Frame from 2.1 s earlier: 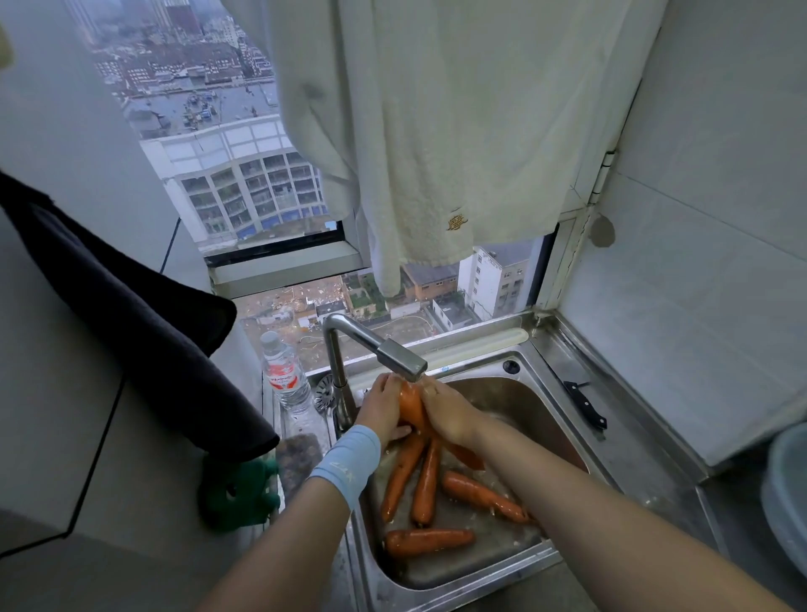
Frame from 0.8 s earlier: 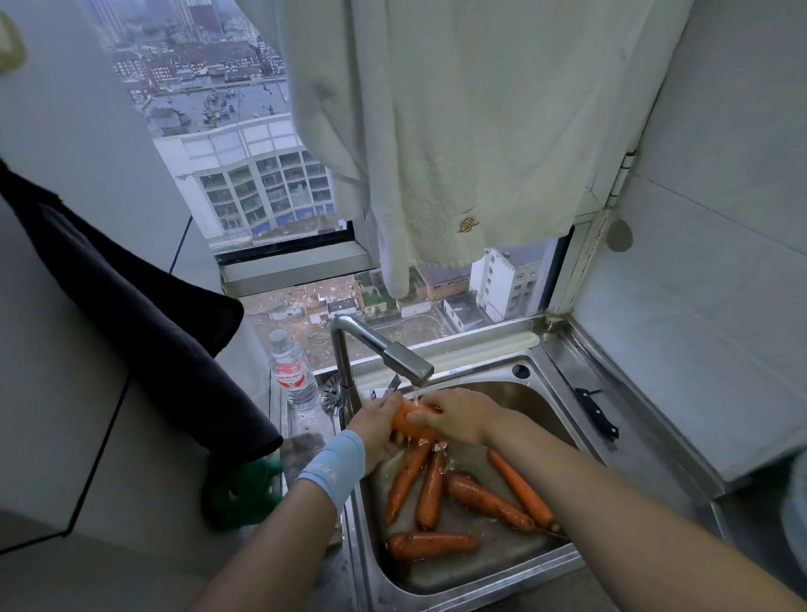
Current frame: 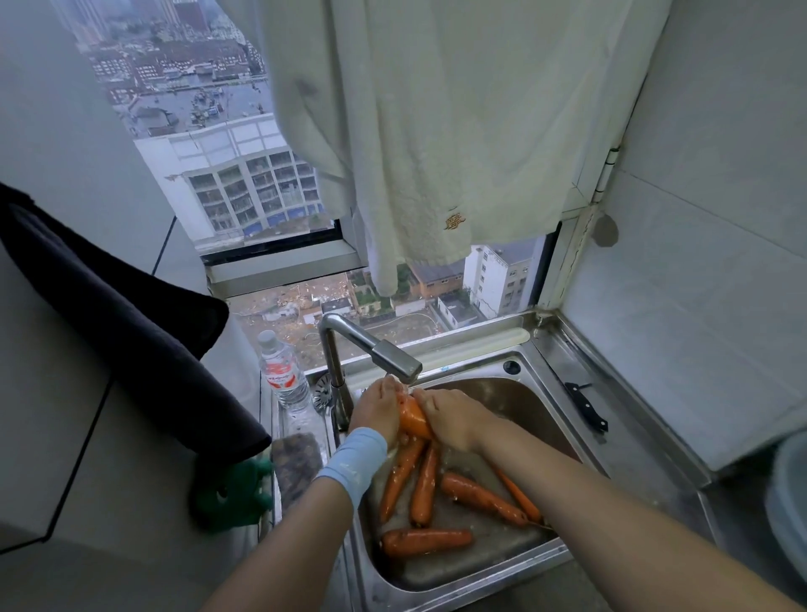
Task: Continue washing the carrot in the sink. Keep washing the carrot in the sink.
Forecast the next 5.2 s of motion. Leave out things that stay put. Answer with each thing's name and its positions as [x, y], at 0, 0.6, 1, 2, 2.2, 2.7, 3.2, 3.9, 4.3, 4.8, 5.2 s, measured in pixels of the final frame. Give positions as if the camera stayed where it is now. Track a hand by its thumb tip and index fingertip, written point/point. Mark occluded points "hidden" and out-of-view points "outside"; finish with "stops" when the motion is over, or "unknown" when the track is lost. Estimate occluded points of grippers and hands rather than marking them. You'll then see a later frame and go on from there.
orange carrot: [422, 427] [432, 429] [419, 427] [425, 429] [421, 412] [417, 429] [529, 442] [552, 485] [515, 493] stops
orange carrot with thin root: [483, 498] [483, 498] [483, 498] [483, 498] [483, 498] [483, 498] [483, 498] [495, 489] [479, 484] [487, 470] [436, 454]
left hand: [385, 375]/[400, 387] [407, 384]/[417, 389] [397, 386]/[403, 388] [418, 404]/[413, 406] [388, 396]/[388, 419] [402, 446]/[405, 465] [483, 494]/[481, 491] [486, 485]/[478, 474] [472, 496]/[466, 468] [478, 504]/[466, 457] [422, 491]/[407, 459]
right hand: [417, 390]/[411, 406] [420, 387]/[420, 422] [415, 390]/[412, 409] [416, 387]/[435, 421] [429, 379]/[439, 368] [398, 419]/[407, 435] [506, 446]/[543, 456] [506, 469]/[510, 447] [482, 483]/[478, 466] [484, 480]/[485, 466] [436, 455]/[430, 437]

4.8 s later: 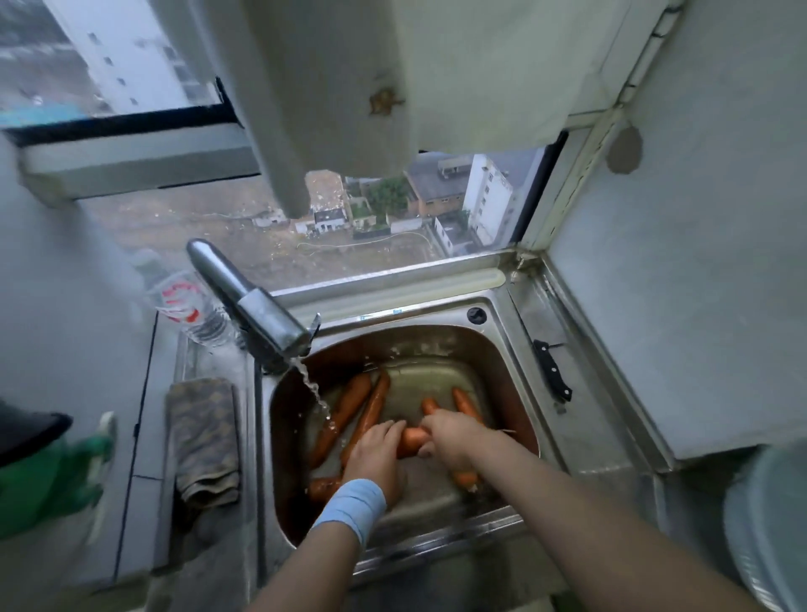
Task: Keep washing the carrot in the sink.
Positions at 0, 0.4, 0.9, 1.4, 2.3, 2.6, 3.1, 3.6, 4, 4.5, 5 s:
orange carrot with thin root: [419, 440] [348, 429] [308, 414] [312, 391] [310, 404] [313, 410] [307, 398] [298, 405] [313, 398] [313, 399] [292, 391]
left hand: [406, 471]/[403, 416] [333, 463]/[324, 422] [330, 387]/[313, 398] [314, 353]/[318, 352] [287, 350]/[303, 364] [316, 366]/[319, 361] [299, 339]/[299, 344] [290, 333]/[299, 336] [304, 342]/[308, 329] [308, 350]/[312, 327] [290, 340]/[299, 318]
right hand: [418, 446]/[425, 426] [352, 426]/[353, 401] [326, 427]/[319, 379] [323, 414]/[318, 354] [304, 411]/[311, 361] [316, 382]/[323, 370] [321, 356]/[330, 368] [296, 357]/[312, 382] [323, 339]/[324, 382] [341, 338]/[339, 372] [311, 333]/[311, 375]

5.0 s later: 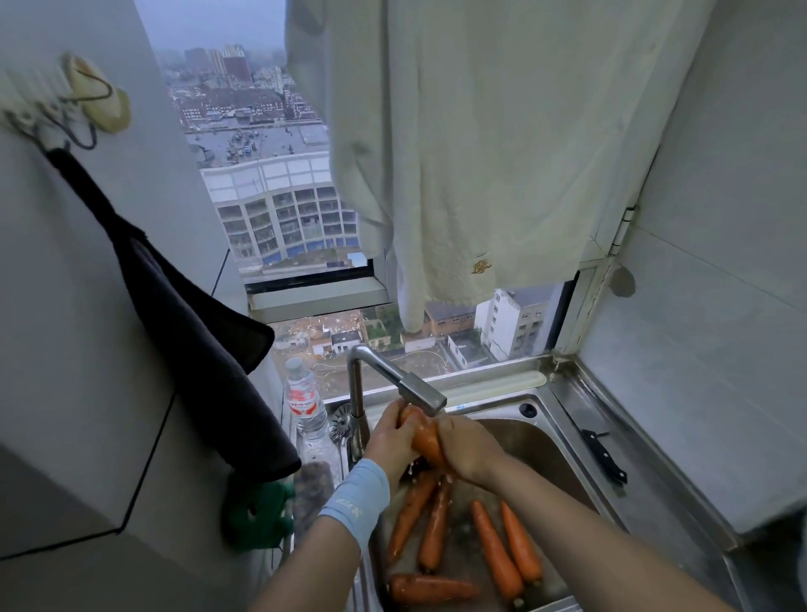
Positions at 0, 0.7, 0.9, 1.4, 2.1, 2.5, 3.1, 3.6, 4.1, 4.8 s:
orange carrot with thin root: [430, 444] [458, 466] [459, 471] [440, 475] [423, 443] [425, 441] [421, 429] [422, 436] [439, 452] [429, 448]
left hand: [418, 413]/[420, 398] [424, 420]/[439, 416] [427, 405]/[438, 416] [401, 397]/[416, 408] [409, 407]/[409, 397] [425, 419]/[403, 396] [430, 417]/[408, 395] [416, 411]/[420, 404] [428, 414]/[426, 411] [431, 426]/[421, 406]
right hand: [436, 406]/[427, 443] [459, 408]/[440, 442] [457, 412]/[435, 446] [417, 415]/[402, 447] [415, 421]/[412, 419] [435, 417]/[426, 434] [437, 416]/[431, 441] [435, 417]/[427, 439] [445, 419]/[434, 443] [441, 417]/[431, 438]

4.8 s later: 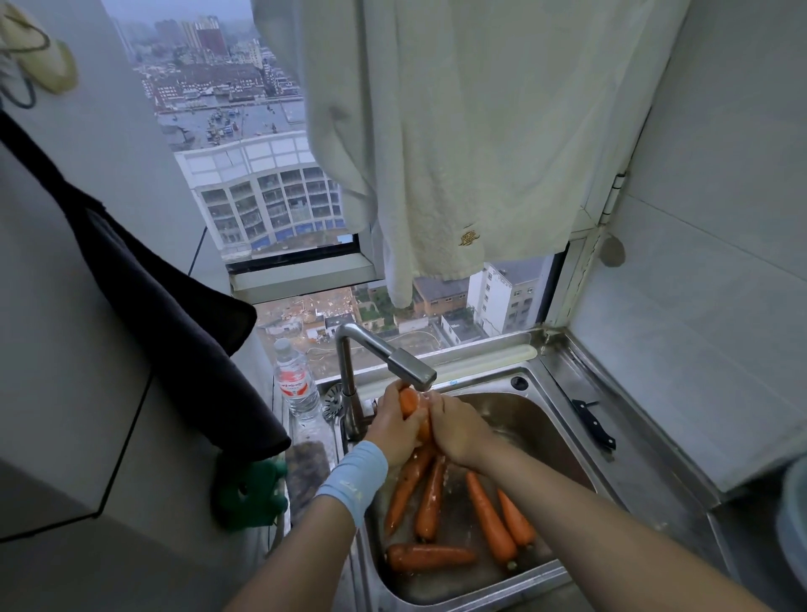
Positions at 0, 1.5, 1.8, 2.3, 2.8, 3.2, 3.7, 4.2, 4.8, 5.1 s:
orange carrot with thin root: [421, 423] [421, 423] [441, 431] [444, 437] [450, 438] [430, 426] [421, 418] [431, 427] [421, 419] [418, 418]
left hand: [422, 401]/[412, 381] [402, 383]/[411, 381] [412, 391]/[413, 382] [413, 394]/[417, 389] [412, 387]/[421, 380] [401, 378]/[418, 380] [413, 389]/[413, 380] [411, 390]/[416, 384] [415, 391]/[407, 389] [409, 404]/[392, 401]
right hand: [433, 391]/[422, 412] [428, 389]/[418, 415] [428, 386]/[420, 407] [437, 389]/[424, 404] [437, 375]/[421, 403] [409, 393]/[406, 388] [432, 384]/[416, 400] [433, 382]/[419, 394] [427, 389]/[424, 411] [428, 388]/[432, 409]

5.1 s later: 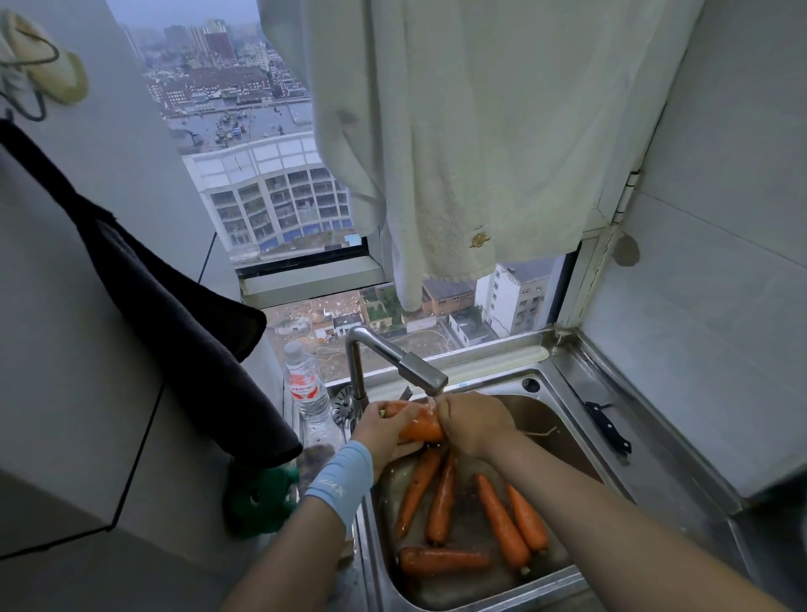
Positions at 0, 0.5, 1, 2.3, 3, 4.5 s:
left hand: [420, 408]/[402, 405] [417, 424]/[394, 418] [441, 470]/[434, 463] [431, 398]/[435, 427] [422, 391]/[426, 419] [422, 391]/[427, 422]
right hand: [438, 392]/[443, 413] [453, 408]/[495, 402] [438, 398]/[430, 429] [445, 382]/[431, 394] [438, 391]/[420, 398] [420, 400]/[414, 416]

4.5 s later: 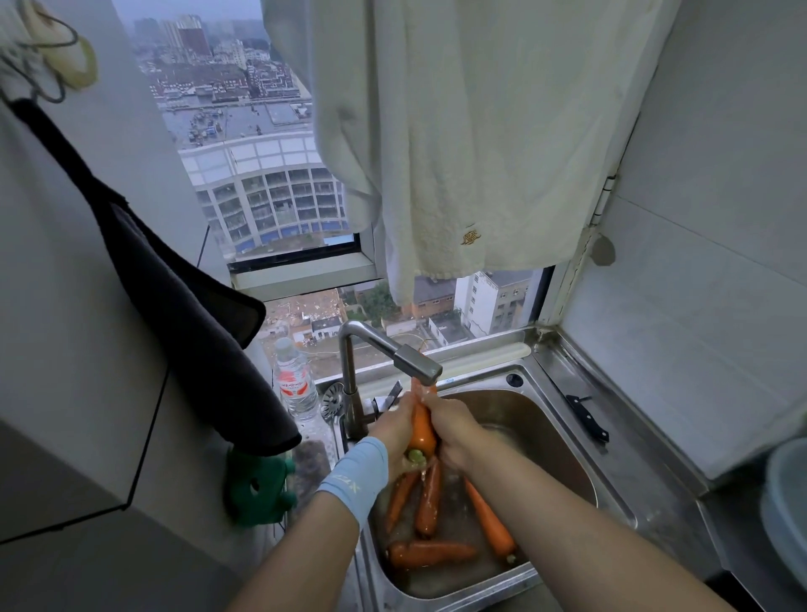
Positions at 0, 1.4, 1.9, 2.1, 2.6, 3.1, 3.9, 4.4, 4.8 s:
orange carrot with thin root: [422, 418] [440, 396] [441, 398] [436, 399] [442, 392] [427, 406] [423, 419] [424, 418] [407, 435]
left hand: [416, 382]/[420, 414] [420, 398]/[432, 398] [421, 396]/[429, 396] [410, 395]/[424, 398] [426, 389]/[431, 396] [424, 397]/[422, 405] [421, 398]/[418, 419] [409, 384]/[416, 427] [407, 386]/[398, 407]
right hand: [414, 392]/[407, 407] [429, 387]/[421, 400] [431, 387]/[425, 401] [426, 390]/[419, 402] [430, 385]/[420, 395] [420, 393]/[407, 404] [435, 384]/[411, 399] [440, 365]/[414, 390] [409, 392]/[399, 390]

